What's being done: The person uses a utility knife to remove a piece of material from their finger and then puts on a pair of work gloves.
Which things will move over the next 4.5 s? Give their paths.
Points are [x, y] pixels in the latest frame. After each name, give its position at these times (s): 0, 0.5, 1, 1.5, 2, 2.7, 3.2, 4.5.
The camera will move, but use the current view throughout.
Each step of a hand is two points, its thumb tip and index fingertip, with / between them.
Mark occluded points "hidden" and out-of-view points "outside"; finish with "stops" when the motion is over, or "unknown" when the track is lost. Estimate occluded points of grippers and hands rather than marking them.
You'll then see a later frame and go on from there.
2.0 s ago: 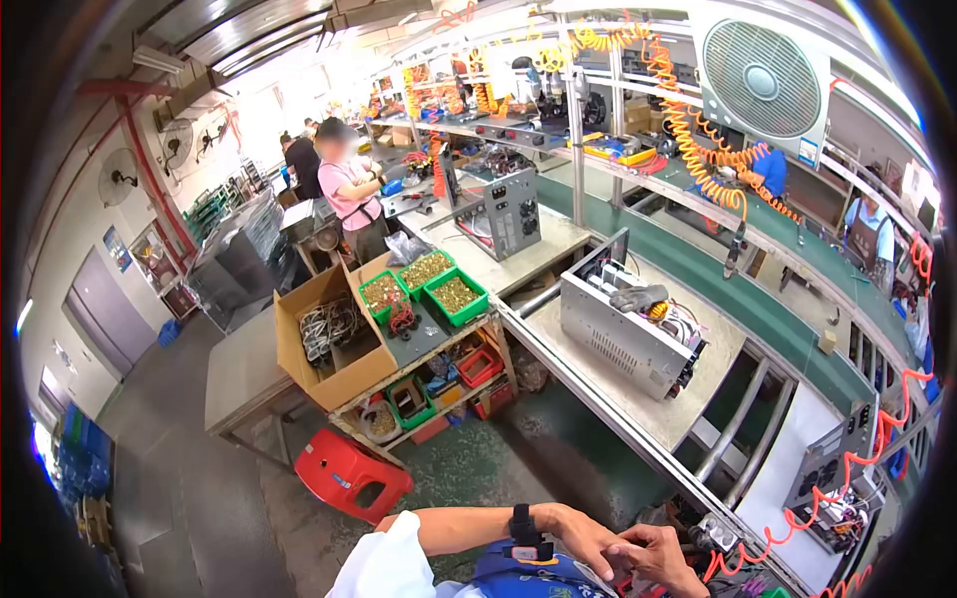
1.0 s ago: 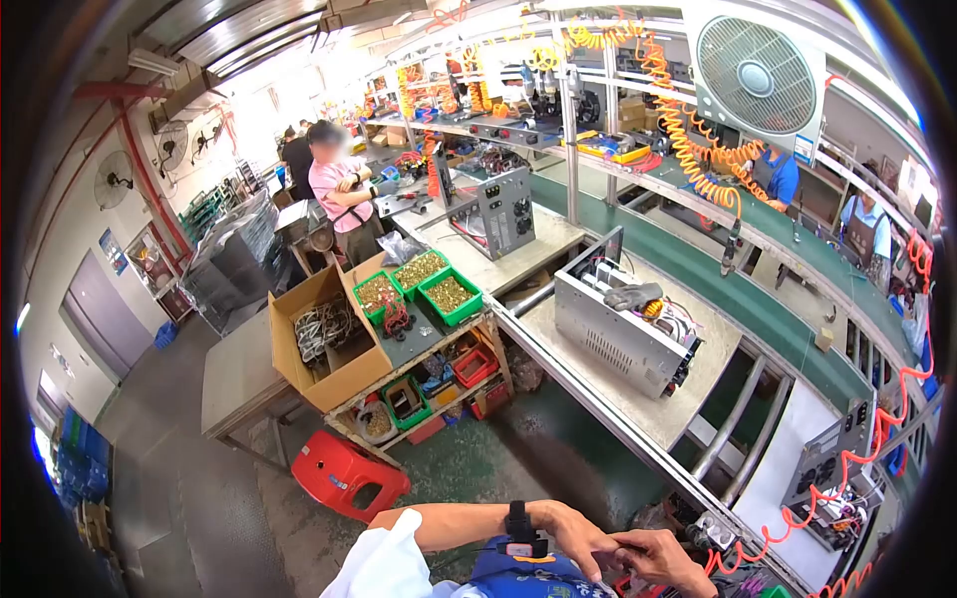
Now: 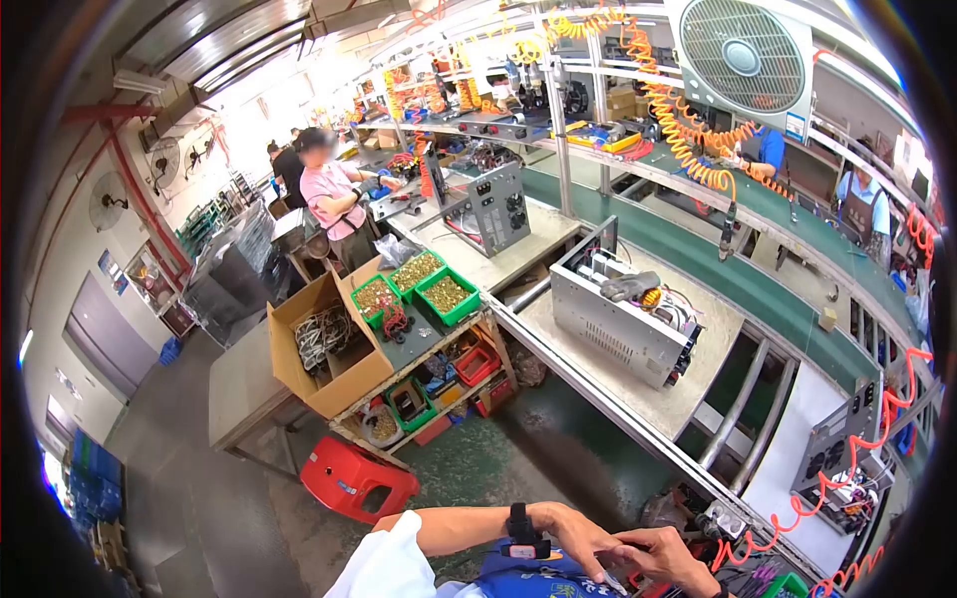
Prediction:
left hand: [592, 582]/[619, 564] [599, 585]/[621, 572] [594, 586]/[616, 572] [591, 583]/[619, 571] [595, 583]/[621, 569] [606, 574]/[606, 557] [631, 550]/[660, 517] [626, 569]/[648, 539]
right hand: [618, 551]/[612, 540] [624, 557]/[615, 539] [622, 560]/[613, 542] [624, 554]/[612, 538] [625, 554]/[614, 540] [633, 541]/[620, 526] [658, 521]/[660, 508] [646, 530]/[655, 524]

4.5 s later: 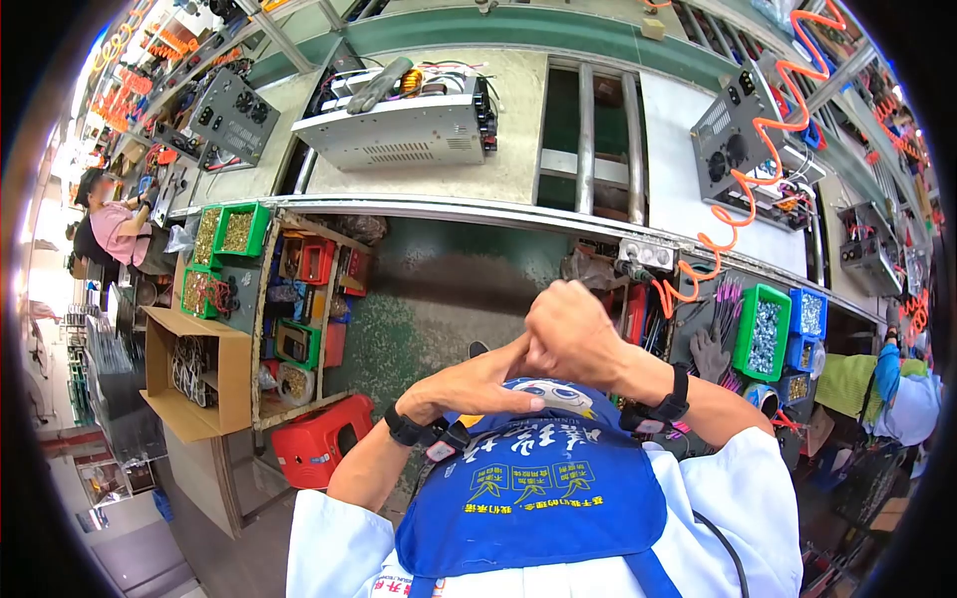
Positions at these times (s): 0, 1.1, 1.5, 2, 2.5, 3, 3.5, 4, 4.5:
left hand: [543, 406]/[552, 346] [535, 426]/[547, 342] [526, 423]/[550, 355] [526, 411]/[560, 359] [513, 388]/[556, 355] [519, 388]/[561, 354] [520, 403]/[560, 358] [529, 405]/[564, 362] [532, 420]/[562, 385]
right hand: [538, 340]/[542, 328] [551, 334]/[550, 327] [535, 364]/[525, 345] [530, 360]/[521, 357] [528, 357]/[520, 355] [532, 357]/[522, 354] [530, 362]/[522, 357] [531, 364]/[524, 360] [532, 376]/[529, 366]

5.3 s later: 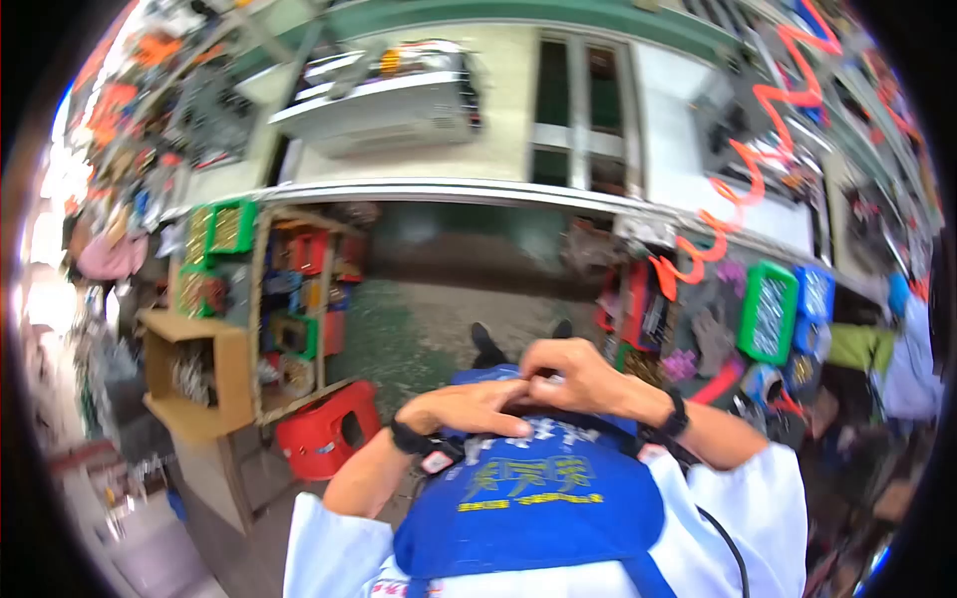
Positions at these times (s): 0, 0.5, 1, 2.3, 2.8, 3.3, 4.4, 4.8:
left hand: [529, 438]/[548, 400] [512, 433]/[537, 390] [526, 424]/[547, 391] [428, 375]/[450, 354] [415, 367]/[437, 349] [436, 358]/[464, 330] [488, 351]/[504, 332] [452, 329]/[475, 369]
right hand: [536, 383]/[528, 374] [515, 380]/[508, 367] [543, 375]/[535, 364] [430, 356]/[433, 344] [417, 346]/[420, 336] [445, 325]/[444, 319] [523, 326]/[517, 317] [633, 309]/[636, 308]

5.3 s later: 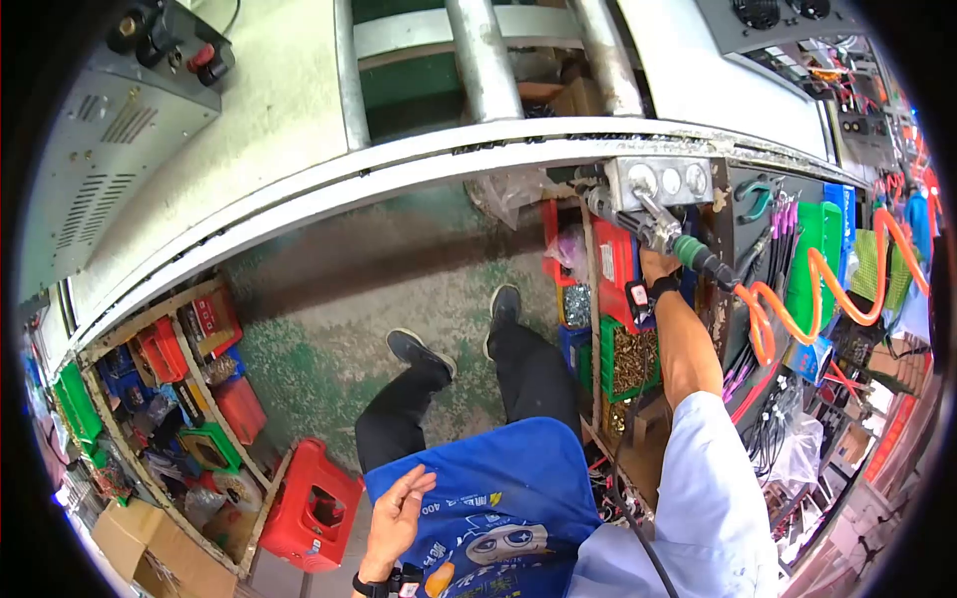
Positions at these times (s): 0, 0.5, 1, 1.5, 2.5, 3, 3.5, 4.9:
left hand: [418, 492]/[422, 466] [524, 539]/[497, 487] unknown
right hand: [637, 237]/[653, 232] [585, 445]/[604, 397] unknown

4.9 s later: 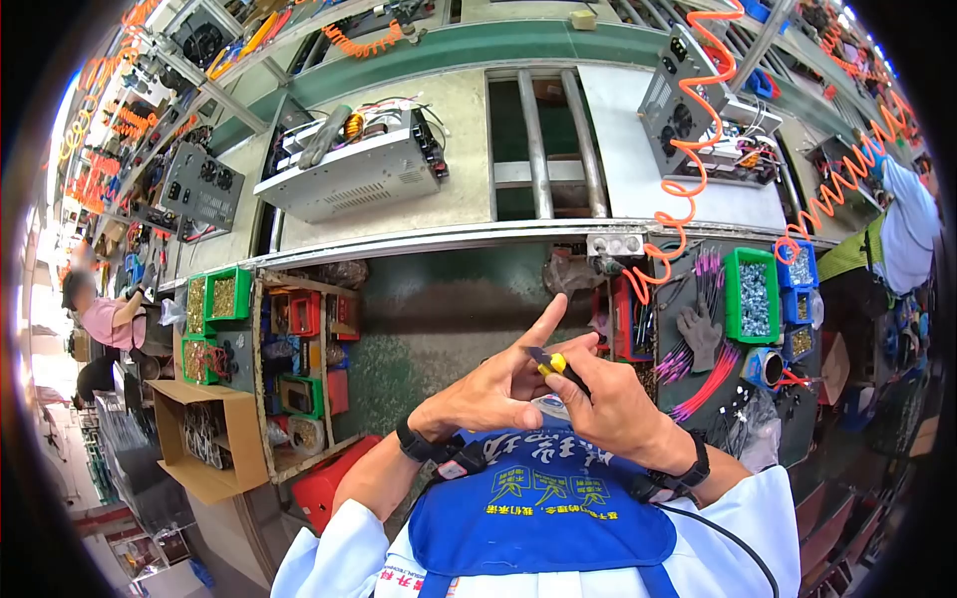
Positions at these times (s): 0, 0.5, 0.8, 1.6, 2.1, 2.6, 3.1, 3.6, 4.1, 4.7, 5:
yellow and black utility knife: [562, 368] [563, 370] [566, 364] [556, 356] [574, 349] [565, 343] [572, 335] [565, 340] [596, 333] [552, 341] [547, 353]
left hand: [534, 425]/[557, 299] [536, 419]/[560, 298] [535, 415]/[561, 297] [523, 398]/[552, 292] [528, 399]/[545, 288] [561, 397]/[535, 287] [552, 387]/[540, 290] [548, 378]/[535, 289] [547, 372]/[532, 287] [528, 391]/[538, 286] [532, 400]/[546, 294]
right hand: [554, 380]/[556, 362] [556, 381]/[554, 364] [557, 376]/[554, 358] [548, 368]/[544, 350] [547, 362]/[548, 338] [544, 346]/[550, 333] [547, 358]/[548, 358] [545, 340]/[549, 334] [566, 349]/[567, 353] [535, 352]/[545, 334] [533, 361]/[536, 345]

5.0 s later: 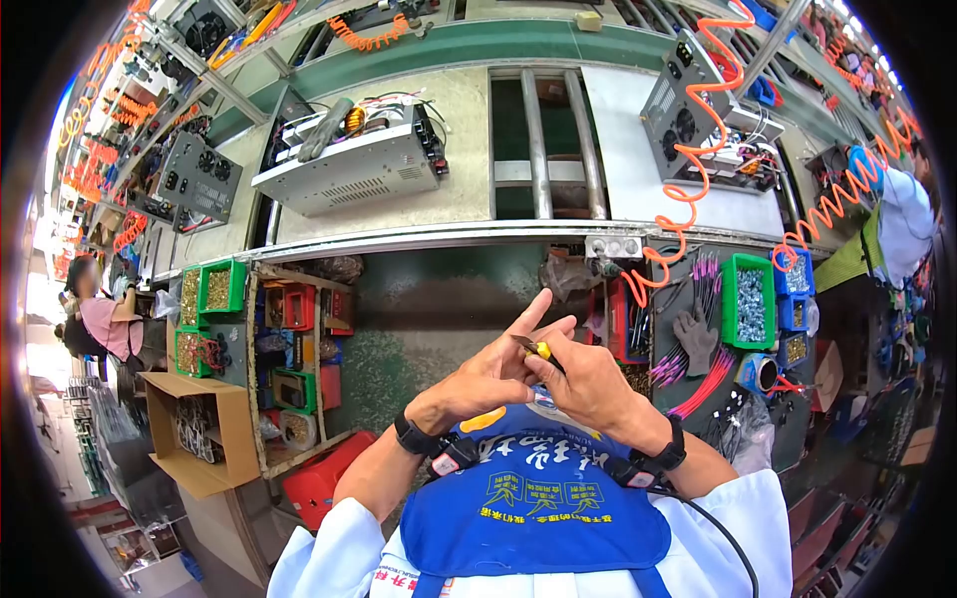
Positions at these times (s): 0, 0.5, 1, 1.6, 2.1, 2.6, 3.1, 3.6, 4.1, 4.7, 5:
yellow and black utility knife: [547, 354] [557, 346] [555, 340] [556, 341] [541, 337] [539, 334] [535, 326] stops
left hand: [532, 401]/[548, 295] [541, 403]/[551, 291] [541, 396]/[551, 287] [528, 319]/[543, 320] [531, 371]/[532, 271] [516, 374]/[538, 273] [516, 364]/[533, 268] [521, 366]/[525, 266] [520, 367]/[524, 267] [539, 376]/[526, 268] [531, 369]/[523, 267]
right hand: [533, 363]/[537, 346] [538, 360]/[542, 344] [538, 351]/[543, 338] [546, 354]/[551, 351] [550, 354]/[543, 320] [551, 351]/[544, 310] [547, 342]/[539, 302] [541, 338]/[534, 296] stops

